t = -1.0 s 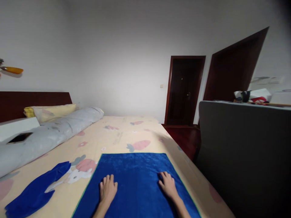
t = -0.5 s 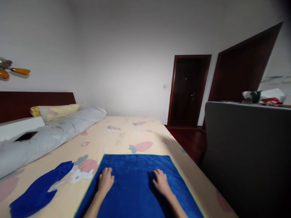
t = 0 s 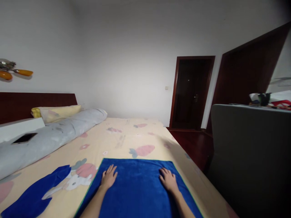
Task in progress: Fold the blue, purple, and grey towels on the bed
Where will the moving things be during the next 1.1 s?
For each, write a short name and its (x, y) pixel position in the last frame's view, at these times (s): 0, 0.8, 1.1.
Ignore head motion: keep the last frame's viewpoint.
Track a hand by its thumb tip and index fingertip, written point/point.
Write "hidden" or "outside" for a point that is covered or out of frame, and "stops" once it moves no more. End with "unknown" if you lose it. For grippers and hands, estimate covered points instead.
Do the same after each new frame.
left hand: (116, 173)/(117, 167) (127, 170)/(128, 164) (111, 166)/(111, 161)
right hand: (160, 175)/(158, 170) (152, 170)/(150, 164) (170, 168)/(169, 164)

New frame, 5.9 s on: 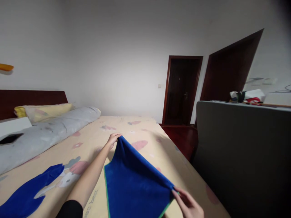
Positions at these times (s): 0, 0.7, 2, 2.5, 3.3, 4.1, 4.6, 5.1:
blue towel with green trim: (134, 182) (130, 154) (126, 157) (127, 158) (130, 176) (129, 188) (129, 185) (129, 185)
left hand: (121, 133)/(121, 133) (98, 131)/(98, 128) (88, 139)/(87, 138) (96, 134)/(93, 135) (91, 200)/(91, 200) outside/(98, 210) (118, 209)/(120, 193) (113, 206)/(116, 192)
right hand: (174, 188)/(175, 184) (164, 134)/(165, 134) (161, 136)/(163, 138) (154, 131)/(158, 134) (164, 194)/(164, 198) (160, 211)/(157, 203) (132, 208)/(132, 192) (147, 202)/(144, 189)

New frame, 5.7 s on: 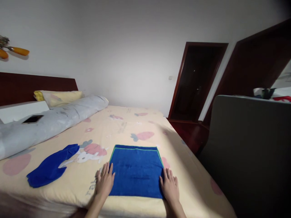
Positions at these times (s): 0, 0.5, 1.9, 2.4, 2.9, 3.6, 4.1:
left hand: (114, 174)/(114, 165) (128, 168)/(128, 160) (127, 158)/(128, 151) (129, 156)/(129, 150) (118, 150)/(116, 146) (121, 151)/(120, 146) (131, 165)/(133, 156)
right hand: (160, 178)/(163, 169) (144, 170)/(145, 162) (145, 158)/(145, 152) (140, 157)/(141, 151) (152, 152)/(156, 148) (149, 152)/(152, 148) (140, 164)/(139, 156)

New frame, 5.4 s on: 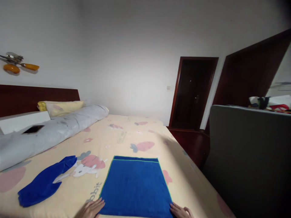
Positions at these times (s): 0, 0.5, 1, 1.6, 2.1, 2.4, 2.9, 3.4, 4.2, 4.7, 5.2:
blue towel with green trim: (135, 185) (136, 185) (136, 185) (136, 183) (136, 185) (136, 185) (136, 185) (135, 179) (136, 177) (136, 178) (135, 183)

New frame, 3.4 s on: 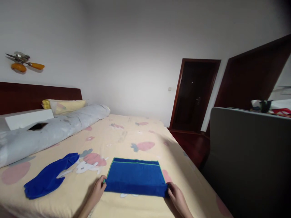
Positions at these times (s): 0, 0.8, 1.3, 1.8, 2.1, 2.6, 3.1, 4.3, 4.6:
blue towel with green trim: (135, 177) (136, 176) (136, 176) (135, 182) (135, 184) (135, 181) (135, 184) (135, 180) (135, 180)
left hand: (103, 184)/(107, 182) (119, 196)/(124, 182) (104, 190)/(114, 181) (99, 195)/(106, 191) (100, 189)/(104, 184) (134, 201)/(139, 187) (103, 197)/(113, 187) (126, 191)/(131, 177) (108, 188)/(113, 177)
right hand: (167, 188)/(165, 188) (149, 199)/(146, 185) (167, 195)/(162, 186) (169, 196)/(166, 193) (168, 189)/(164, 185) (137, 200)/(133, 185) (166, 199)/(160, 187) (143, 190)/(139, 178) (164, 188)/(158, 178)

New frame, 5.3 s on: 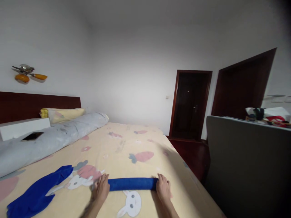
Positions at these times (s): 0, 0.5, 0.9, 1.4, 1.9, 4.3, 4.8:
blue towel with green trim: (133, 184) (131, 183) (131, 184) (135, 170) (144, 189) (206, 208) (206, 208)
crumpled purple-blue towel: (38, 191) (38, 191) (38, 191) (38, 191) (38, 191) (41, 189) (110, 199)
left hand: (106, 184)/(110, 176) (118, 190)/(120, 178) (108, 191)/(111, 179) (114, 193)/(118, 185) outside/(135, 214) (51, 190)/(48, 192) (131, 201)/(132, 200)
right hand: (157, 181)/(155, 175) (145, 189)/(144, 179) (158, 189)/(152, 179) (154, 152)/(151, 149) (153, 154)/(148, 150) unknown

